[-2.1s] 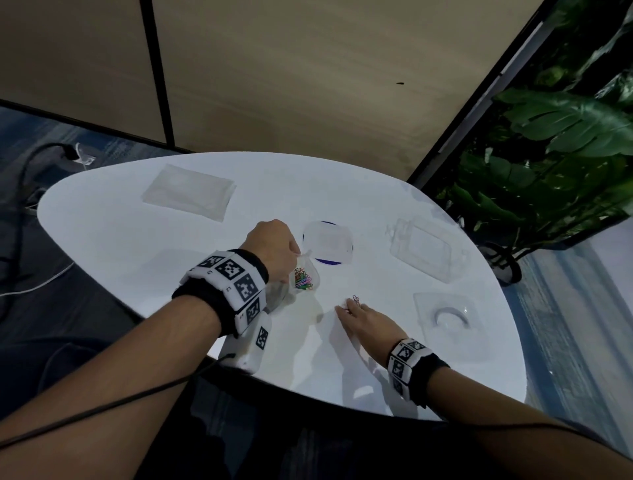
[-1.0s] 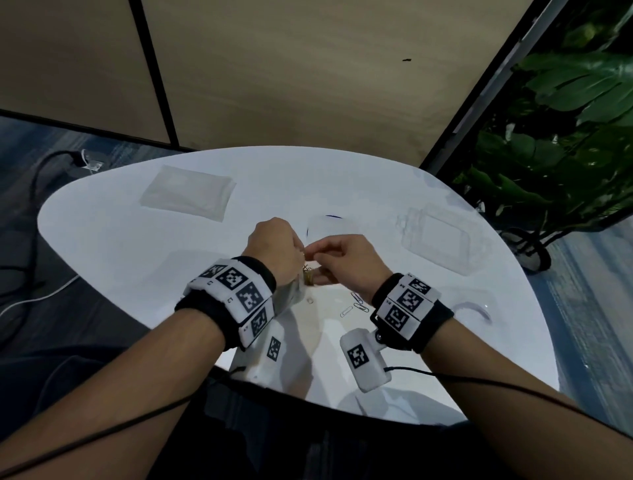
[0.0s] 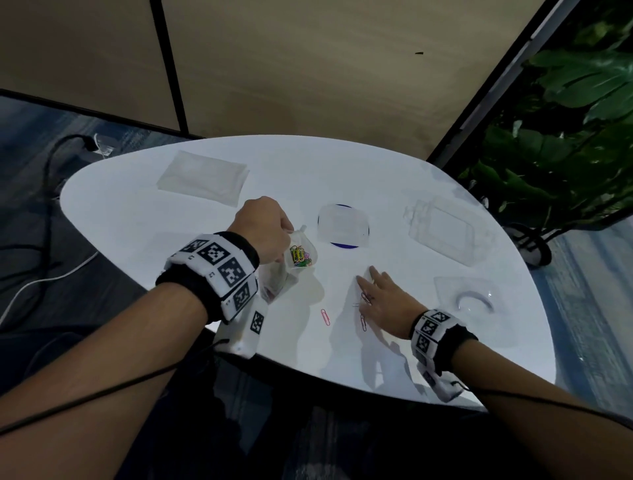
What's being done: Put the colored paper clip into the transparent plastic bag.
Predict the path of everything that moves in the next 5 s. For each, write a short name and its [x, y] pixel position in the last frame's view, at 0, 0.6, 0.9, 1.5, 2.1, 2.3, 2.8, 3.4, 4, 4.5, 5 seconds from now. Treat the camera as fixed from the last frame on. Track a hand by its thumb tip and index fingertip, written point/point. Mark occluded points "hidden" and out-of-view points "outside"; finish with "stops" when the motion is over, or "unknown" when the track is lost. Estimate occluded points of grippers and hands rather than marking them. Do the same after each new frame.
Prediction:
blue paper clip: [379, 275] [379, 275] [379, 275] [379, 275] [379, 275] [379, 275] [379, 275] [379, 275] [379, 275] [379, 275] [400, 302]
yellow paper clip: hidden hidden [386, 316] [386, 316] [386, 316] hidden hidden hidden hidden [382, 300] [366, 311]
dark paper clips: [365, 300] [350, 283] [341, 273] [318, 248] hidden hidden hidden hidden hidden hidden hidden
left hand: [277, 232]/[291, 232] [284, 236]/[297, 235] [290, 236]/[301, 235] [291, 236]/[304, 237] [268, 233]/[284, 233] [270, 234]/[286, 235] [274, 233]/[290, 234] [281, 237]/[296, 239] [284, 237]/[298, 240] [290, 238]/[303, 240] [290, 238]/[306, 241]
right hand: [361, 304]/[361, 273] [374, 294]/[372, 299] [382, 276]/[379, 278] [323, 242]/[322, 240] [332, 348]/[320, 316] [351, 337]/[348, 310] [385, 300]/[371, 278] [415, 357]/[394, 334] [404, 326]/[397, 329] [388, 306]/[391, 309] [375, 321]/[377, 316]

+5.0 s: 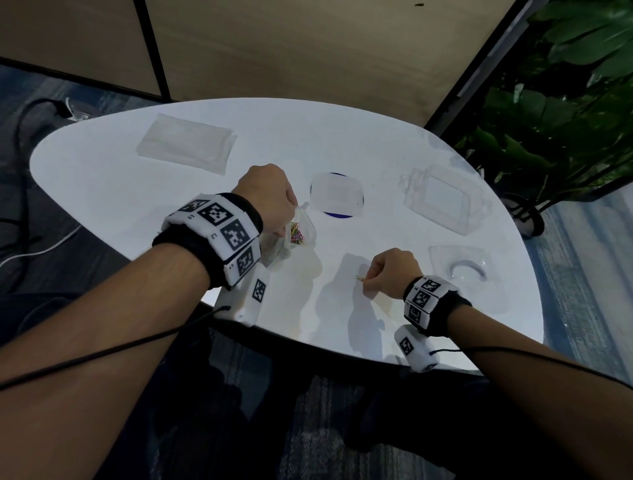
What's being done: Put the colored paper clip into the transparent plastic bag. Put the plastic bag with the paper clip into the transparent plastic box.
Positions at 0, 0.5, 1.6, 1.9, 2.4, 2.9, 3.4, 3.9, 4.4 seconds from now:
clear plastic bag of colored paper clips: [292, 239] [312, 243] [318, 257] [321, 251] [298, 246] [307, 226] [302, 204] stops
flat stack of empty plastic bags: [186, 144] [186, 144] [186, 144] [186, 144] [186, 144] [186, 144] [186, 144] [203, 151] [397, 205]
transparent plastic box: [444, 199] [444, 199] [444, 199] [444, 199] [444, 199] [444, 199] [444, 199] [389, 216] [375, 237]
blue paper clip: [395, 269] [415, 297] hidden hidden hidden hidden hidden hidden hidden
left hand: [280, 204]/[298, 208] [305, 221]/[317, 224] [327, 215]/[342, 225] [322, 207]/[332, 220] [328, 203]/[321, 208] [290, 175]/[283, 178] [238, 176]/[217, 146] [222, 169]/[221, 161] [367, 196]/[378, 198]
right hand: [369, 290]/[371, 285] [430, 299]/[431, 294] [340, 251]/[341, 243] [344, 234]/[338, 224] [325, 215]/[324, 223] [344, 197]/[343, 202] [432, 226]/[449, 210] [394, 245]/[388, 242] [459, 255]/[472, 243]

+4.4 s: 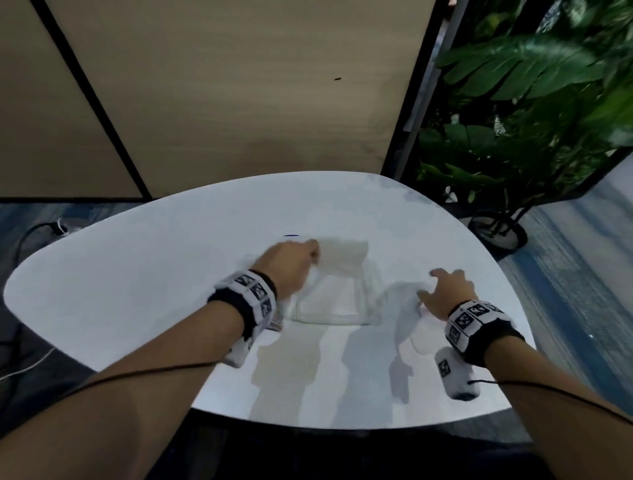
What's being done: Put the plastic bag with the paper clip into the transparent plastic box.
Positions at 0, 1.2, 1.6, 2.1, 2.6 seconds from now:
flat stack of empty plastic bags: [334, 258] [317, 256] hidden hidden hidden
transparent box lid with handle: [435, 327] [360, 208] [326, 273] [328, 275] [352, 288]
left hand: [301, 257]/[314, 257] [316, 270]/[319, 246] [287, 264]/[289, 269] [313, 285]/[301, 263] [309, 293]/[311, 288]
right hand: [418, 292]/[431, 276] [415, 212]/[427, 197] [377, 271]/[384, 261] [378, 275]/[382, 263] [377, 297]/[378, 291]

